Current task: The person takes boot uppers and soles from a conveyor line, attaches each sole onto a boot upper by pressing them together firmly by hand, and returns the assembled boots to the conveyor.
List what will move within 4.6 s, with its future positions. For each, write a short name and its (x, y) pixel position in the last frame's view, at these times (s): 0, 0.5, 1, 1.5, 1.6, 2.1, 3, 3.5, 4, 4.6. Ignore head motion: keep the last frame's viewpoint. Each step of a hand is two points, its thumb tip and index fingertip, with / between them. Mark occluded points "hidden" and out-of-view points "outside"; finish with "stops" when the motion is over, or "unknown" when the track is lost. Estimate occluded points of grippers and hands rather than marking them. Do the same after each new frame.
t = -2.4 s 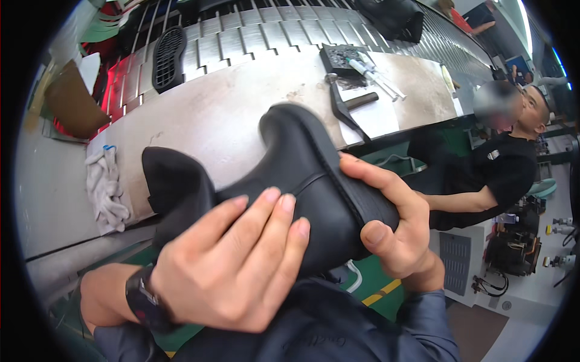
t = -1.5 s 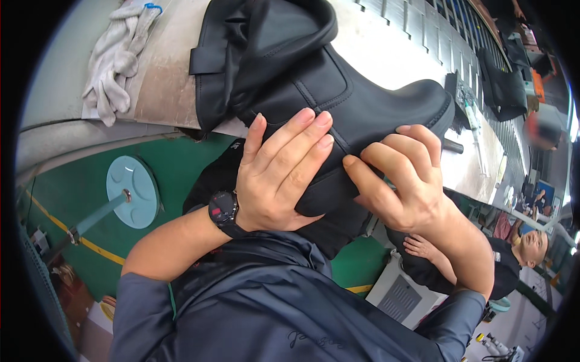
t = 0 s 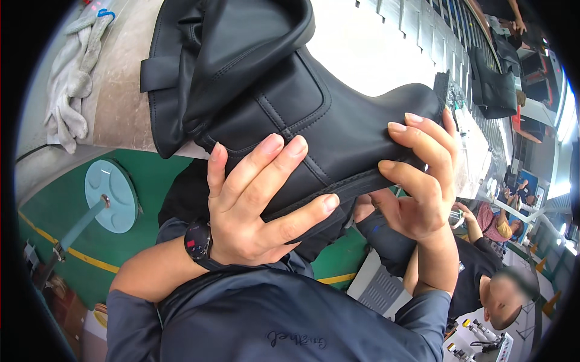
black leather boot with side zipper: (283, 113) (309, 108) (304, 116) (298, 127) (300, 125) (305, 120) (397, 165) (427, 225) (430, 223) (523, 200)
left hand: (308, 208)/(329, 192) (329, 214)/(351, 185) (317, 217)/(339, 200) (321, 224)/(341, 214) (324, 230)/(341, 208) (321, 219)/(348, 201) (412, 245)/(471, 213) (431, 280)/(444, 271) (436, 276)/(447, 268) (490, 225)/(554, 186)
right hand: (368, 185)/(383, 160) (372, 190)/(412, 158) (440, 173)/(399, 189) (428, 165)/(397, 185) (424, 158)/(396, 173) (411, 170)/(370, 206) (476, 280)/(442, 194) (466, 262)/(458, 212) (463, 261)/(444, 209) (491, 277)/(526, 184)

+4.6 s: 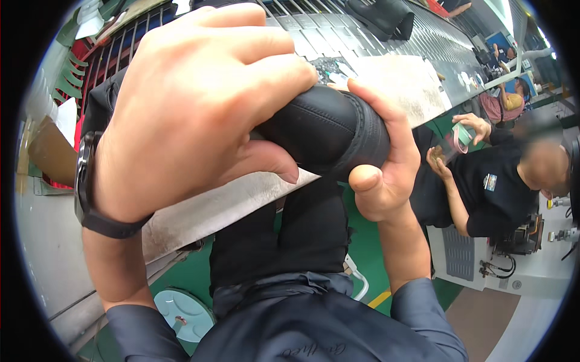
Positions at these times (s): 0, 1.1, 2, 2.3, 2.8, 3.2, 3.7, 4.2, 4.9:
black leather boot with side zipper: (295, 122) (367, 92) (278, 70) (234, 191) (240, 223) (243, 225) (226, 183) (210, 176) (224, 187)
left hand: (276, 173)/(307, 68) (331, 109)/(349, 46) (266, 147)/(250, 97) (231, 214)/(242, 169) (232, 235)/(248, 208) (220, 230)/(251, 215) (202, 179)/(225, 169) (194, 168)/(216, 164) (201, 165)/(225, 151)
right hand: (344, 196)/(353, 80) (400, 63)/(360, 56) (357, 110)/(358, 60) (321, 154)/(292, 153) (319, 215)/(295, 195) (323, 209)/(299, 195) (285, 141)/(273, 127) (245, 141)/(253, 126) (249, 144)/(232, 125)

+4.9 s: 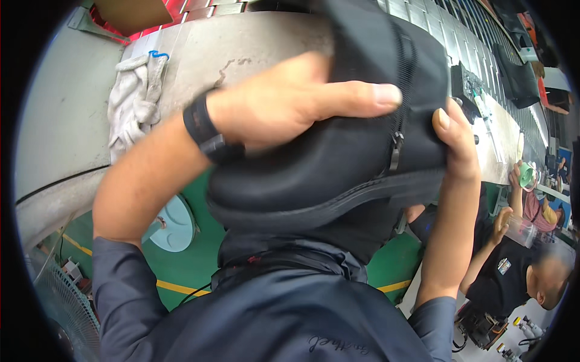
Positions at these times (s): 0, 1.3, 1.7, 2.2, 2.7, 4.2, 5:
black leather boot with side zipper: (367, 131) (354, 153) (338, 139) (316, 127) (313, 178) (356, 217) (410, 189)
left hand: (392, 95)/(392, 95) (127, 189)/(218, 147) (131, 192)/(224, 126) (141, 177)/(211, 130) (160, 187)/(222, 127) (317, 170)/(305, 88) (298, 94)/(300, 80)
right hand: (437, 114)/(402, 73) (415, 186)/(391, 164) (437, 203)/(413, 170) (453, 217)/(425, 171) (423, 246)/(405, 191) (317, 242)/(330, 208) (426, 278)/(421, 240)

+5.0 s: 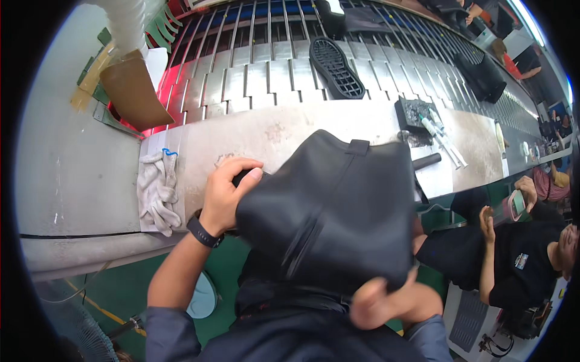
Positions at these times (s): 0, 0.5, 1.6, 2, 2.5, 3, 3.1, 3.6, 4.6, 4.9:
black leather boot with side zipper: (322, 217) (274, 45) (264, 80) stops
left hand: (255, 174)/(258, 163) (274, 205)/(268, 193) (309, 250)/(318, 245) (299, 231)/(293, 219) (286, 210)/(280, 199) (285, 208)/(277, 199) stops
right hand: (349, 278)/(337, 250) outside/(302, 13) (261, 281)/(235, 252) (309, 203)/(312, 183) (328, 160)/(327, 158) (281, 240)/(278, 213) (255, 274)/(242, 240) (241, 321)/(226, 300) (245, 303)/(256, 301) (246, 294)/(226, 271)

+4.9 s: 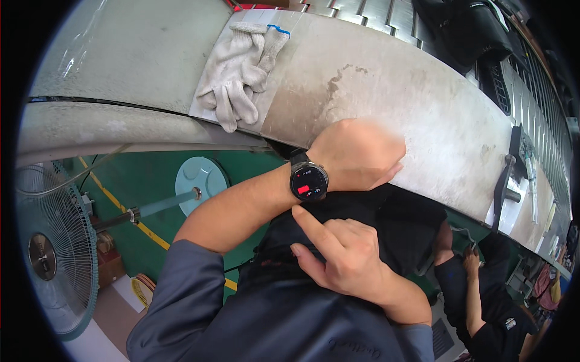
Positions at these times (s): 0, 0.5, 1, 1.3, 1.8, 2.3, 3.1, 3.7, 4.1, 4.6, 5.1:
left hand: (393, 162)/(385, 152) (392, 162)/(387, 150) (392, 161)/(385, 151) (393, 161)/(388, 150) (394, 162)/(389, 150) (392, 159)/(385, 152) (392, 163)/(389, 149) (394, 163)/(391, 148) (389, 164)/(391, 149) (379, 159)/(383, 144) (366, 150)/(370, 137)
right hand: (301, 243)/(298, 208) (299, 240)/(295, 195) (300, 242)/(297, 197) (297, 246)/(295, 202) (300, 248)/(297, 205) (297, 246)/(296, 202) (302, 238)/(301, 188) (451, 140)/(458, 124) (441, 140)/(449, 130) (436, 141)/(445, 130) (433, 135)/(440, 125)

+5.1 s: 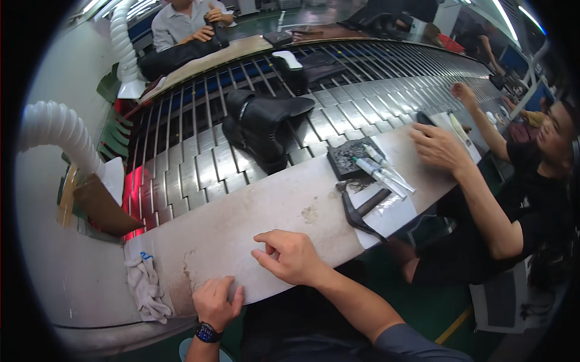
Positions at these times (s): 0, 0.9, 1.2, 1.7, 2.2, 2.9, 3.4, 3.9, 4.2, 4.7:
left hand: (239, 287)/(232, 280) (236, 283)/(229, 277) (237, 284)/(229, 277) (240, 284)/(229, 278) (239, 285)/(228, 279) (238, 294)/(230, 289) (231, 347)/(233, 350) (233, 339)/(238, 345) (232, 338)/(238, 346) (229, 340)/(236, 350)
right hand: (256, 250)/(257, 237) (255, 245)/(258, 238) (255, 245)/(259, 238) (257, 245)/(259, 236) (256, 246)/(259, 236) (263, 287)/(265, 284) outside/(295, 360) outside outside outside

